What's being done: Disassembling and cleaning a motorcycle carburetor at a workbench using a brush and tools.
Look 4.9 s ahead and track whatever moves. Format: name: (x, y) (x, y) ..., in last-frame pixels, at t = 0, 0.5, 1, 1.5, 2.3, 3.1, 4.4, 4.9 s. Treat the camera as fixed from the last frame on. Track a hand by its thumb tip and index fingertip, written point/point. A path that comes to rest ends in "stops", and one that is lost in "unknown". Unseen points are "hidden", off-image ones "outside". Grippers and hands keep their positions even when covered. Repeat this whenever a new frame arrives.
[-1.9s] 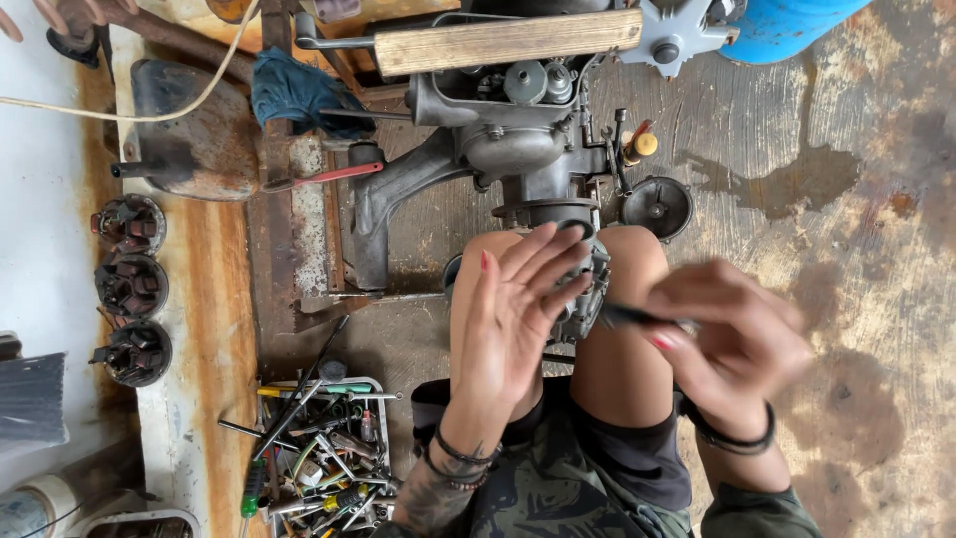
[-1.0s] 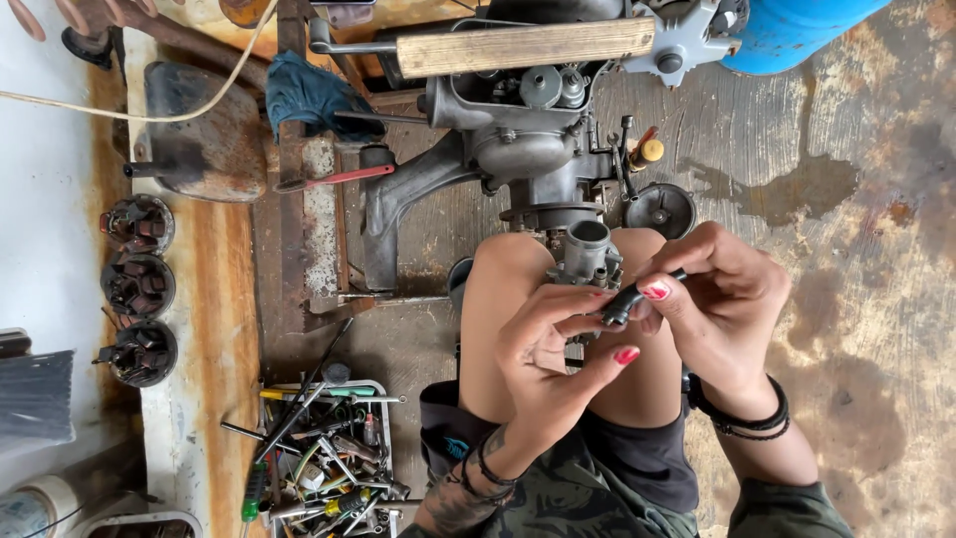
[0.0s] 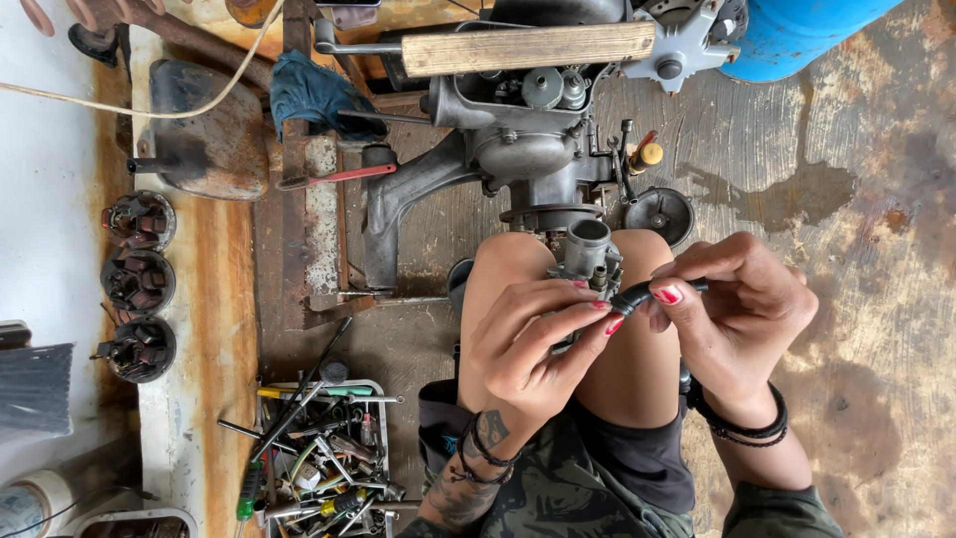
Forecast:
short black rubber hose: (645, 291) (647, 292) (637, 329) (665, 303) (655, 302) (741, 274) (684, 275) (613, 263)
small greenish tube piece: hidden hidden hidden hidden hidden (623, 288) (557, 277) (522, 265)
left hand: (614, 309)/(599, 303) (611, 309)/(592, 294) (527, 259)/(613, 222) (625, 322)/(612, 309) (623, 310)/(615, 304) (598, 306)/(578, 288) (539, 289)/(573, 265) (519, 282)/(546, 255)
right hand: (665, 283)/(670, 284) (672, 287)/(686, 269) (661, 326)/(663, 317) (693, 297)/(690, 292) (682, 305)/(686, 287) (795, 283)/(771, 271) (706, 290)/(711, 276) (609, 278)/(615, 248)

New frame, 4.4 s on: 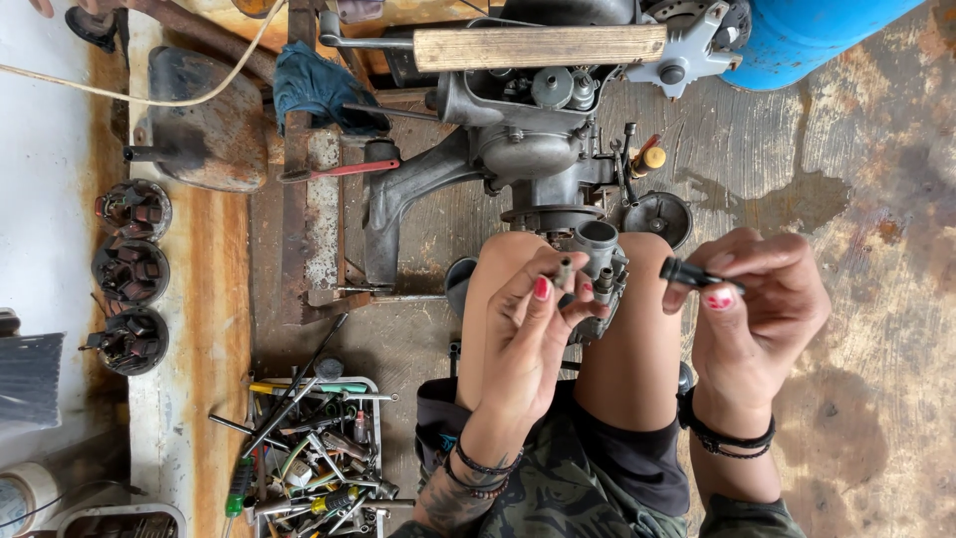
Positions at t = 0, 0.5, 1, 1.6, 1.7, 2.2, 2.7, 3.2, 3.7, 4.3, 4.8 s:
gray metal carburetor: (596, 275) (596, 275) (596, 275) (596, 275) (596, 275) (596, 275) (596, 275) (578, 268) (571, 243) (398, 235) (507, 195)
short black rubber hose: (695, 275) (621, 262) (574, 279) (664, 229) (693, 197) (653, 237) hidden hidden hidden hidden hidden
small greenish tube piece: (565, 275) (530, 262) (539, 281) hidden hidden hidden hidden hidden hidden hidden hidden
wooden wire brush: (539, 46) (539, 46) (539, 46) (539, 46) (539, 46) (539, 46) (539, 46) (539, 46) (578, 37) (695, 11) (624, 157)
left hand: (547, 286)/(581, 263) (528, 278)/(554, 252) (555, 295)/(542, 277) (648, 232)/(653, 201) (639, 219)/(630, 176) (454, 304)/(470, 291) (522, 284)/(529, 230) (607, 318)/(576, 224) (596, 301)/(575, 197) (368, 262)/(373, 179) (559, 209)/(504, 130)
right hand: (718, 290)/(721, 277) (617, 277)/(624, 247) (569, 293)/(588, 262) (655, 249)/(664, 221) (684, 208)/(699, 186) (641, 249)/(650, 241) (667, 229)/(662, 231) (634, 94)/(645, 59) (566, 26)/(557, 9) (727, 69)/(712, 54) (600, 187)/(616, 135)

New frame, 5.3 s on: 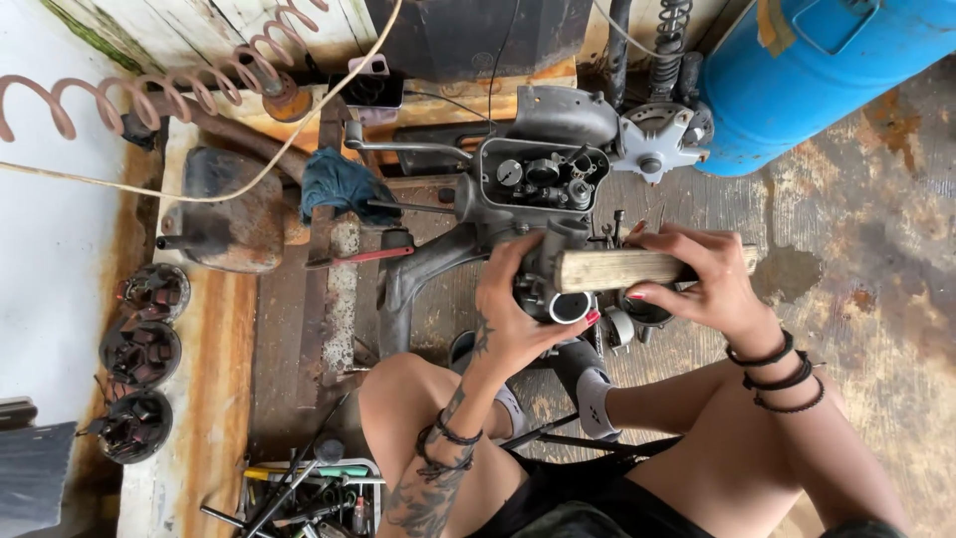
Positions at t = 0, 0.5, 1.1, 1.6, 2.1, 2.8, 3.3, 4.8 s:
gray metal carburetor: (556, 281) (545, 313) (561, 286) (561, 288) (548, 309) (541, 285) (524, 285) (460, 299)
wooden wire brush: (654, 266) (638, 263) (704, 253) (753, 259) (646, 293) (657, 296) (671, 297) (519, 152)
left hand: (586, 313)/(544, 237) (563, 331)/(551, 268) (596, 320)/(558, 239) (591, 329)/(561, 253) (550, 327)/(548, 258) (587, 316)/(522, 246) (541, 290)/(505, 262) (525, 371)/(419, 263)
right hand: (624, 291)/(634, 248) (619, 291)/(638, 250) (659, 281)/(654, 236) (684, 280)/(698, 248) (636, 321)/(652, 280) (650, 328)/(670, 288) (667, 326)/(697, 283) (521, 178)/(526, 146)

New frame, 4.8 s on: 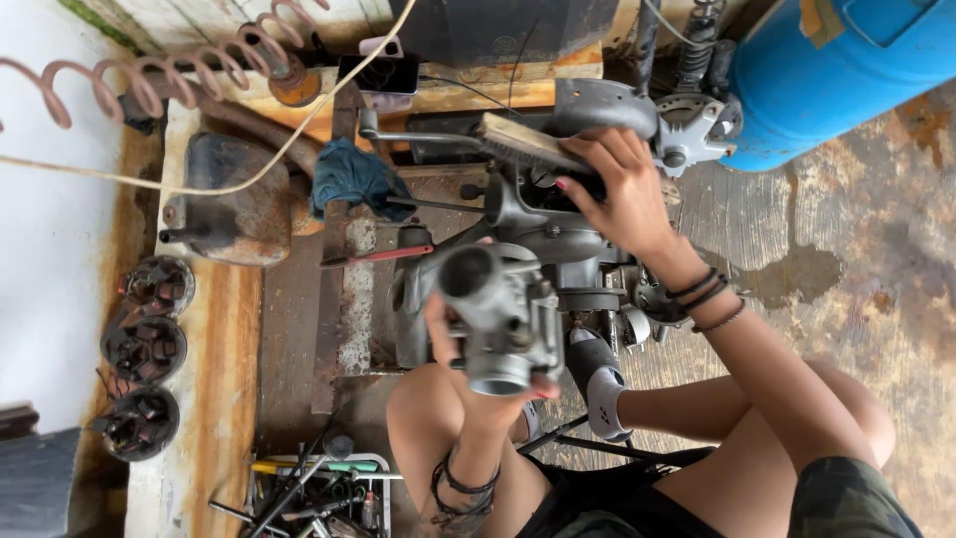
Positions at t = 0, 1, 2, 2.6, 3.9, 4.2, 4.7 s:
gray metal carburetor: (500, 317) (536, 327) (362, 500) (351, 481) (404, 407) (383, 425) (374, 418)
wooden wire brush: (560, 154) (597, 136) stops
left hand: (577, 401)/(457, 278) (592, 346)/(500, 307) outside/(309, 444) outside/(290, 516) outside (361, 532)/(349, 535) outside
right hand: (556, 179)/(564, 145) (594, 352)/(586, 316) (431, 505)/(390, 449) (418, 481)/(384, 414) (413, 414)/(392, 388) (392, 428)/(369, 404) (378, 452)/(380, 398)

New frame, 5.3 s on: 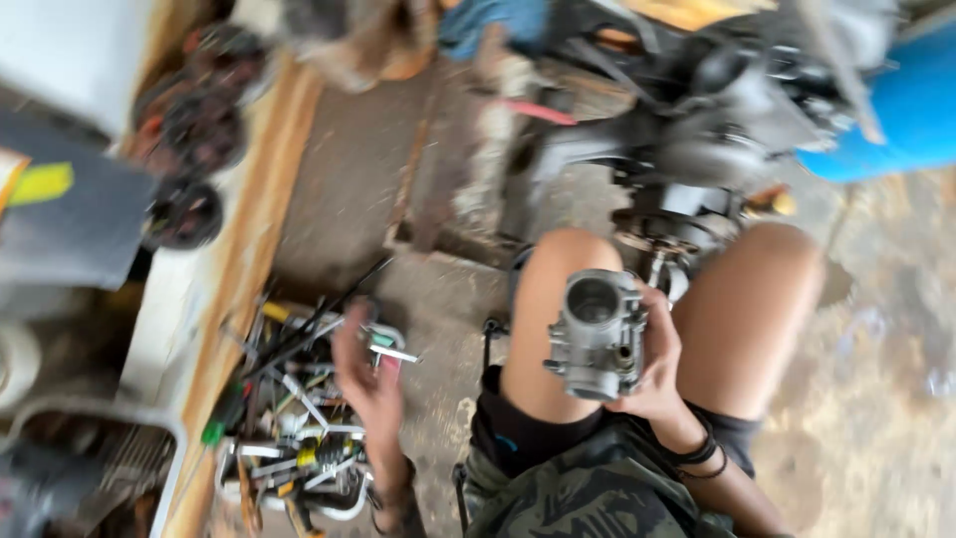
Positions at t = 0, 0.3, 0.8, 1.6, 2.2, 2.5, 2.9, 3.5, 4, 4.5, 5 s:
gray metal carburetor: (600, 335) (650, 349) (582, 331) (672, 352) (671, 361) (789, 411) (861, 481) (943, 517) outside outside (898, 476)
Y-shaped socket wrench: hidden hidden (762, 220) (827, 233) (955, 369) outside outside outside outside outside outside
left hand: (389, 364)/(353, 314) (741, 479)/(670, 275) (572, 479)/(571, 390) (657, 383)/(655, 318) (665, 397)/(631, 315) (771, 434)/(751, 348) (873, 498)/(823, 394) outside/(898, 417) outside/(941, 429) outside/(943, 432) (907, 483)/(856, 386)
right hand: (593, 405)/(624, 285) (629, 422)/(667, 286) (763, 236)/(756, 245) (805, 264)/(801, 254) (925, 332)/(917, 312) (947, 514)/(940, 494) outside outside outside outside outside

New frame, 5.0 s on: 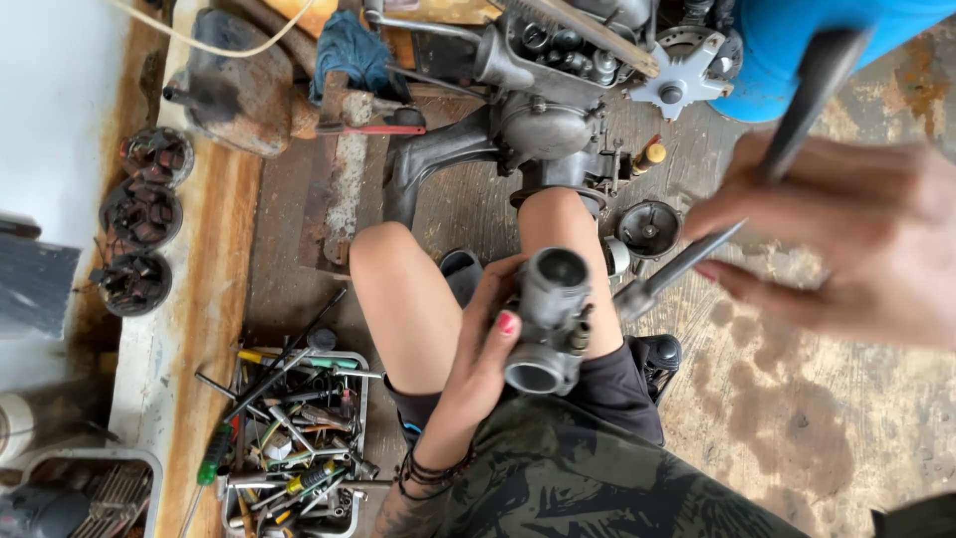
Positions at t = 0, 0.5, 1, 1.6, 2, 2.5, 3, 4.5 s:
gray metal carburetor: (550, 321) (492, 288) (484, 299) (492, 301) (494, 299) (497, 297) (494, 296) (479, 298)
Y-shaped socket wrench: (750, 206) (768, 207) (719, 261) (735, 194) (782, 221) (793, 238) (783, 187) (795, 161)
left hand: (509, 317)/(533, 266) (449, 280)/(476, 239) (445, 282)/(475, 250) (450, 289)/(478, 254) (452, 289)/(481, 252) (455, 286)/(485, 251) (453, 284)/(484, 251) (443, 277)/(468, 243)
right hand: (704, 254)/(695, 236) (758, 199)/(746, 243) (717, 255)/(723, 303) (711, 202)/(681, 196) (746, 233)/(718, 199) (746, 258)/(763, 211) (827, 183)/(770, 146) (782, 155)/(704, 162)

